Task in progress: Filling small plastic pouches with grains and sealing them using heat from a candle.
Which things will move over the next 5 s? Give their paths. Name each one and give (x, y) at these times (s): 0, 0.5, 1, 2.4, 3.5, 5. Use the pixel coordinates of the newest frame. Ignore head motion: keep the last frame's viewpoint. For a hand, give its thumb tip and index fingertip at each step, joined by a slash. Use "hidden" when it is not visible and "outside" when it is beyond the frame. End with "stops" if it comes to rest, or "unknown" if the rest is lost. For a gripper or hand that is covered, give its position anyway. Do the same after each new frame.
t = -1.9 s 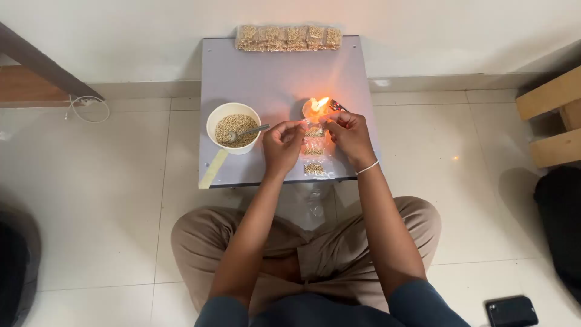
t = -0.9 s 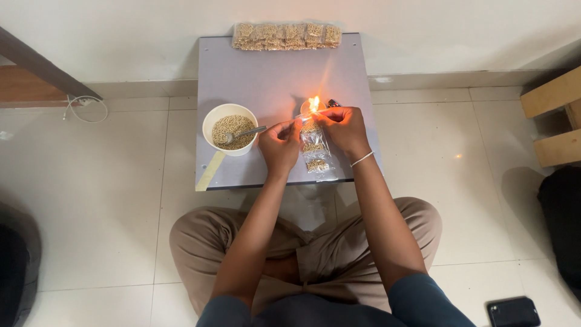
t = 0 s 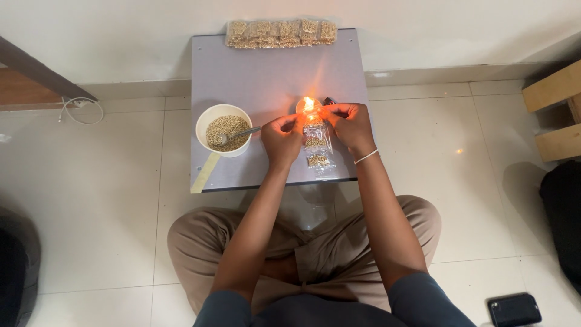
clear plastic strip of grain pouches: (315, 142) (320, 140) (323, 138) (315, 148) (328, 243) (319, 317)
left hand: (302, 115)/(302, 118) (308, 114)/(308, 120) (313, 110)/(311, 120) (303, 123)/(304, 123) (317, 241)/(294, 231) (327, 301)/(332, 265)
right hand: (322, 112)/(321, 114) (328, 110)/(326, 108) (332, 109)/(331, 108) (327, 118)/(325, 120) (351, 218)/(355, 214) (336, 316)/(330, 293)

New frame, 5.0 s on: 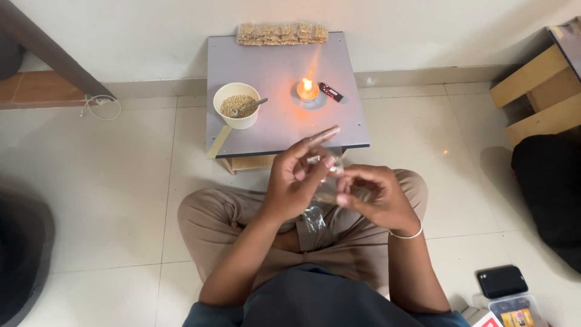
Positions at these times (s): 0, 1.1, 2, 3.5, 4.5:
clear plastic strip of grain pouches: (325, 189) (331, 196) (274, 168) (267, 167) (262, 164)
metal spoon: (249, 106) (249, 106) (249, 106) (261, 96) (264, 77)
left hand: (331, 162)/(334, 132) (331, 186)/(341, 174) (258, 137)/(260, 130) (242, 120)/(243, 116) (242, 119)/(243, 118)
right hand: (338, 199)/(332, 179) (342, 212)/(325, 188) (274, 104)/(279, 106) (276, 84)/(278, 93) (279, 64)/(283, 73)

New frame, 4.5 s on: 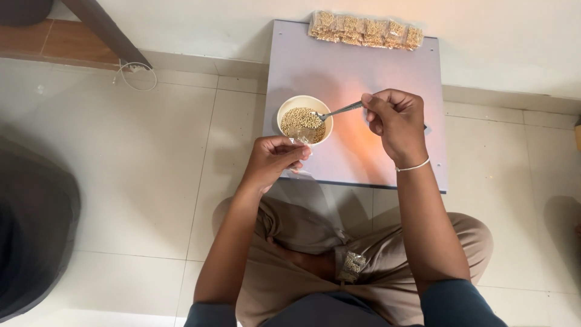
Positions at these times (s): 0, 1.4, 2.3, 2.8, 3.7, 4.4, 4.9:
clear plastic strip of grain pouches: (318, 207) (345, 239) (335, 254) (448, 264) outside outside outside
metal spoon: (343, 110) (359, 178) (365, 124) (349, 129) (324, 136) stops
left hand: (303, 150)/(304, 147) (328, 170)/(333, 163) (312, 173)/(317, 157) (497, 186)/(501, 150) outside outside/(446, 318) (438, 321)/(447, 313)
right hand: (367, 97)/(369, 109) (374, 170)/(381, 168) (400, 109)/(395, 108) (421, 266)/(393, 237) outside (461, 314)/(459, 310) (451, 316)/(454, 306)

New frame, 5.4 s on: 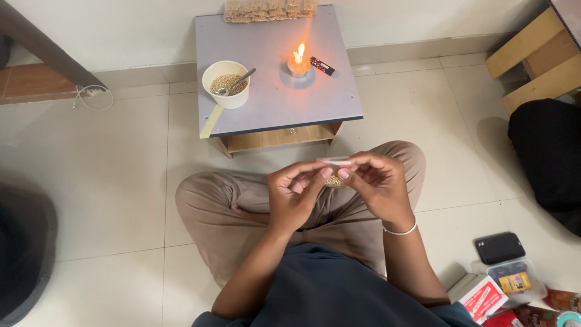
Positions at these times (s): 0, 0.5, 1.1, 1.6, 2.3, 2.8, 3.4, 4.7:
clear plastic strip of grain pouches: (334, 182) (332, 178) (334, 176) (332, 162) (318, 117) (317, 120) (309, 103) (308, 103)
left hand: (327, 173)/(327, 162) (325, 169)/(324, 154) (333, 165)/(332, 154) (323, 144)/(326, 137) (307, 96)/(312, 93) (316, 132)/(318, 125) (306, 81)/(308, 77) (297, 79)/(301, 80)
right hand: (344, 173)/(346, 164) (342, 172)/(345, 157) (341, 165)/(344, 157) (340, 144)/(339, 141) (327, 101)/(326, 98) (329, 89)/(328, 89) (323, 81)/(322, 76) (317, 78)/(315, 79)

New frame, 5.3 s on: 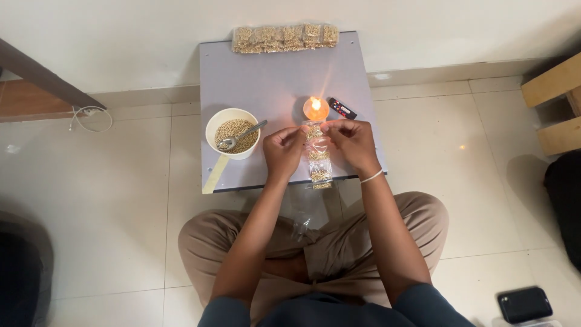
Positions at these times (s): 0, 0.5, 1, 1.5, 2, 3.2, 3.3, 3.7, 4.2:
clear plastic strip of grain pouches: (319, 156) (317, 150) (320, 147) (323, 146) (325, 144) (351, 186) (351, 192) (352, 200) (331, 156)
left hand: (305, 128)/(306, 130) (298, 121)/(298, 123) (301, 116)/(302, 120) (304, 114)/(305, 115) (308, 110)/(310, 113) (346, 172)/(346, 166) (345, 178)/(345, 173) (346, 188)/(345, 180) (321, 125)/(322, 128)
right hand: (328, 128)/(324, 128) (316, 117)/(316, 118) (320, 113)/(319, 114) (325, 108)/(323, 111) (329, 105)/(329, 108) (372, 166)/(371, 163) (372, 172)/(371, 168) (370, 177)/(369, 177) (338, 122)/(337, 128)

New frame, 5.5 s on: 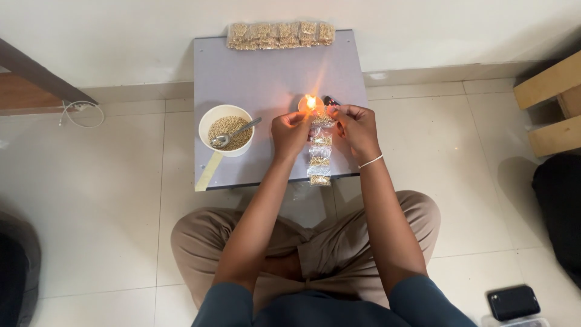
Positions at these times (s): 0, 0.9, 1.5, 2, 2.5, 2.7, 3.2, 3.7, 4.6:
clear plastic strip of grain pouches: (320, 149) (320, 167) (317, 177) (318, 177) (316, 171) (317, 171) (317, 169) (314, 169) (314, 164)
left hand: (313, 114)/(313, 117) (313, 147)/(314, 143) (317, 152)/(317, 146) (315, 152)/(317, 147) (312, 147)/(313, 143) (312, 149)/(312, 145) (312, 148)/(311, 145) (311, 147)/(311, 141) (307, 141)/(308, 135)
right hand: (331, 109)/(331, 118) (326, 143)/(325, 140) (325, 150)/(325, 148) (325, 149)/(324, 150) (327, 146)/(326, 145) (329, 145)/(326, 144) (329, 145)/(326, 145) (329, 145)/(327, 144) (325, 141)/(324, 140)

